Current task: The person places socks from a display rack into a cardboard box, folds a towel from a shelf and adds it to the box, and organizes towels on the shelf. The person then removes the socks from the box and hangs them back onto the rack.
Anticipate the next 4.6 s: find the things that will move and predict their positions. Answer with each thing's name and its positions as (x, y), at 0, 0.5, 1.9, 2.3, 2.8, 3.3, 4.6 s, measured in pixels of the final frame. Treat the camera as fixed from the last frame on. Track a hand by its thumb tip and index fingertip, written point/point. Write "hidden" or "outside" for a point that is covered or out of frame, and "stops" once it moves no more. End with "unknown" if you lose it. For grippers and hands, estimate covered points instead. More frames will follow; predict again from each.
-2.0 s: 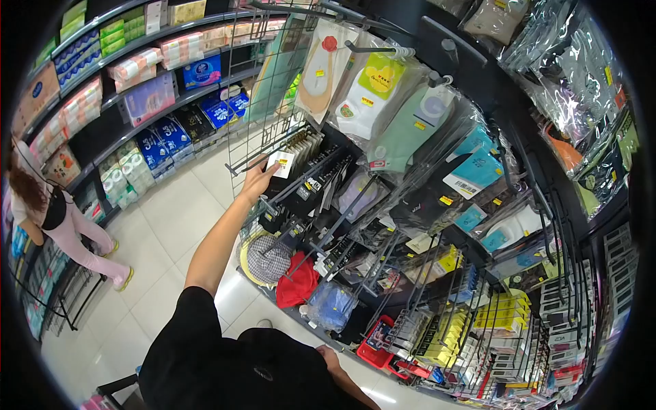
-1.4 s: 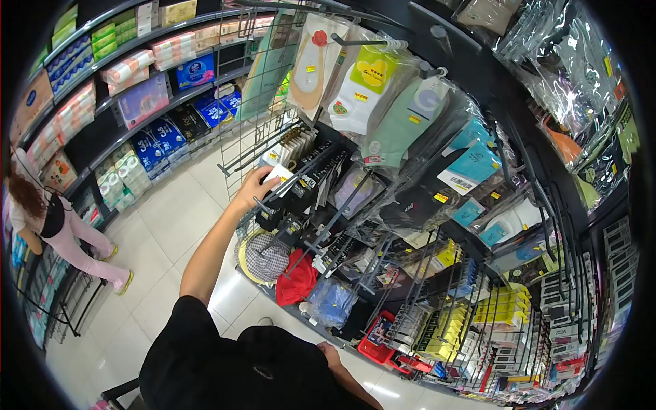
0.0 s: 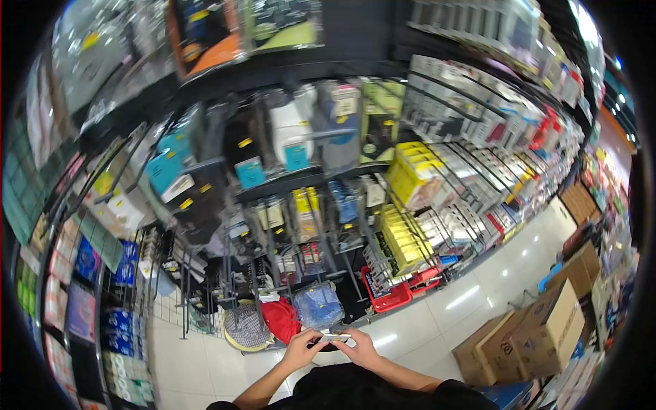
black socks with white card label: (332, 341) (437, 347) (540, 268) (563, 245) (576, 239) (576, 231) (571, 272)
left hand: (327, 344)/(322, 337) (433, 349)/(431, 342) (539, 268)/(538, 266) (561, 243)/(564, 241) (575, 237)/(578, 233) (577, 228)/(577, 228) (575, 237)/(575, 237)
right hand: (334, 343)/(338, 335) (439, 350)/(441, 346) (541, 268)/(542, 271) (560, 248)/(563, 246) (575, 240)/(577, 238) (577, 233)/(576, 233) (573, 273)/(572, 276)

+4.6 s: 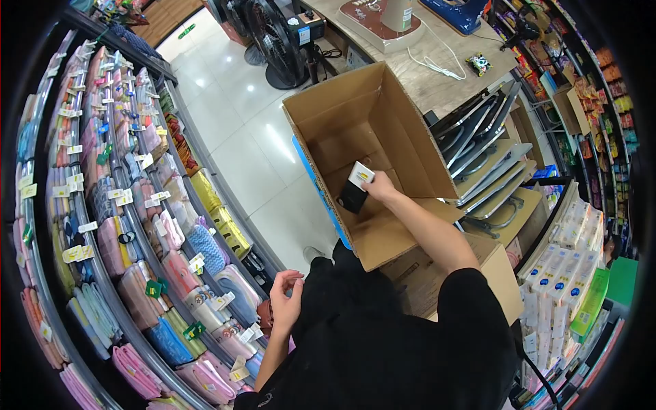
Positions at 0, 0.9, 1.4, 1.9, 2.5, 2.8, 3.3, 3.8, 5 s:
black socks with white card label: (356, 190) (403, 261) hidden hidden hidden hidden hidden hidden hidden
left hand: (300, 280)/(296, 273) (350, 307)/(355, 296) (389, 358)/(390, 355) outside outside outside outside outside outside
right hand: (361, 185)/(364, 178) (371, 291)/(374, 287) (396, 369)/(399, 366) outside/(414, 408) outside outside outside outside outside

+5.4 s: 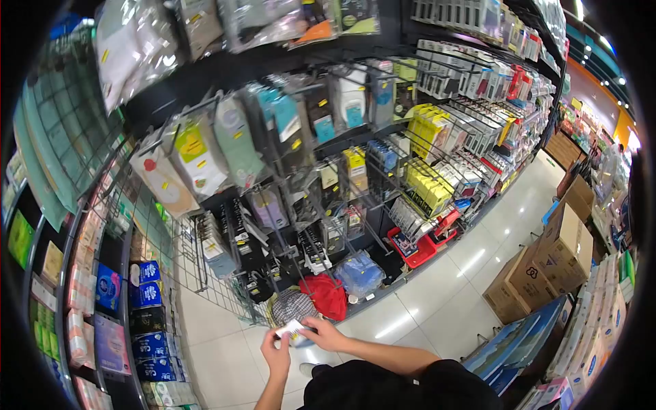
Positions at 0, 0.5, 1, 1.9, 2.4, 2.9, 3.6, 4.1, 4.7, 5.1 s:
blue-grey socks with white card label: (293, 333) (428, 334) (493, 289) (530, 215) (551, 192) (551, 174) (588, 172) (570, 202) (571, 201) hidden
left hand: (286, 336)/(279, 330) (432, 325)/(431, 324) (501, 278)/(500, 277) (538, 206)/(538, 205) (556, 187)/(556, 186) (554, 171)/(552, 169) (551, 162)/(551, 162) (559, 161)/(559, 162) stops
right hand: (300, 333)/(301, 329) (435, 334)/(434, 330) (497, 287)/(497, 284) (531, 218)/(530, 217) (551, 194)/(552, 192) (552, 174)/(552, 175) (589, 171)/(591, 172) (573, 202)/(573, 204) (578, 203)/(578, 205) (580, 172)/(581, 173)

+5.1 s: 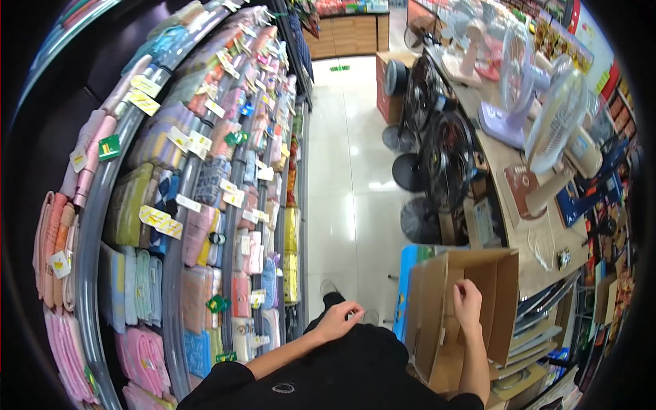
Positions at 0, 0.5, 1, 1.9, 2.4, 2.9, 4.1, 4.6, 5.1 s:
pink towel with white stripes: (44, 241) (44, 241) (44, 241) (44, 241) (44, 241) (42, 244) (252, 180) (249, 221) (243, 249)
left hand: (362, 313)/(361, 312) (325, 241)/(325, 241) (286, 200)/(285, 199) (229, 190)/(220, 183) (83, 234)/(66, 220) (50, 229)/(35, 222) (266, 196)/(231, 187) (214, 235)/(220, 230) (219, 267)/(224, 261)
right hand: (457, 287)/(459, 285) (383, 259)/(386, 256) (289, 207)/(291, 204) (275, 189)/(274, 190) (271, 209)/(268, 208) (273, 233)/(270, 233) (246, 177)/(239, 193) (250, 181)/(248, 193) (236, 235)/(236, 237)

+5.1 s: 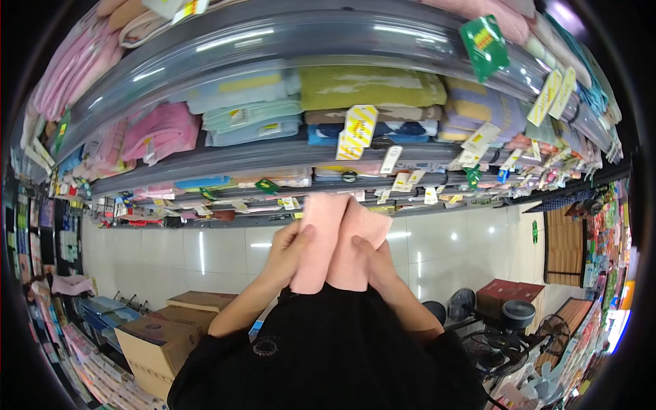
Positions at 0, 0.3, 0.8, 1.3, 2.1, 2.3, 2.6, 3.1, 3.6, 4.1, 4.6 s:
pink towel with white stripes: (338, 244) (290, 245) (327, 311) (332, 334) (269, 309) (236, 298) (265, 318) (233, 305) (269, 330) (253, 350) (244, 383)
left hand: (310, 230)/(319, 229) (229, 244)/(242, 233) (349, 334)/(342, 330) (322, 363)/(314, 364) (234, 332)/(241, 309) (228, 336)/(216, 316) (218, 348)/(222, 345) (200, 356)/(183, 336) (253, 370)/(256, 350) (246, 385)/(240, 367) (237, 404)/(229, 393)
right hand: (356, 238)/(354, 224) (346, 231)/(348, 212) (340, 300)/(326, 309) (340, 317)/(333, 326) (271, 299)/(261, 290) (258, 293)/(247, 287) (237, 280)/(225, 280) (229, 275)/(219, 275) (255, 316)/(245, 310) (262, 354)/(237, 333) (243, 394)/(237, 394)

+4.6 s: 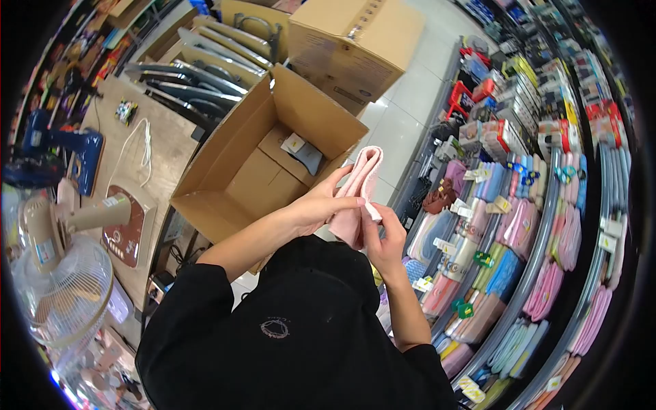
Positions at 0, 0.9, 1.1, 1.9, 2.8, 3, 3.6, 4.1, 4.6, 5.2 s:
pink towel with white stripes: (356, 197) (385, 175) (403, 178) (437, 176) (397, 190) (389, 199) (320, 200) (252, 188) (273, 199) (273, 199)
left hand: (360, 196)/(356, 167) (379, 170)/(375, 149) (382, 184)/(366, 148) (351, 206)/(355, 198) (383, 192)/(387, 170) (310, 193)/(290, 155) (309, 208)/(308, 188) (255, 183)/(254, 174) (257, 207)/(257, 192) (288, 206)/(286, 208)
right hand: (369, 217)/(372, 206) (398, 195)/(397, 184) (426, 176)/(423, 174) (490, 149)/(483, 145) (396, 199)/(407, 172) (412, 192)/(410, 161) (353, 173)/(349, 155) (374, 178)/(374, 171) (384, 217)/(387, 211) (371, 241)/(374, 236)

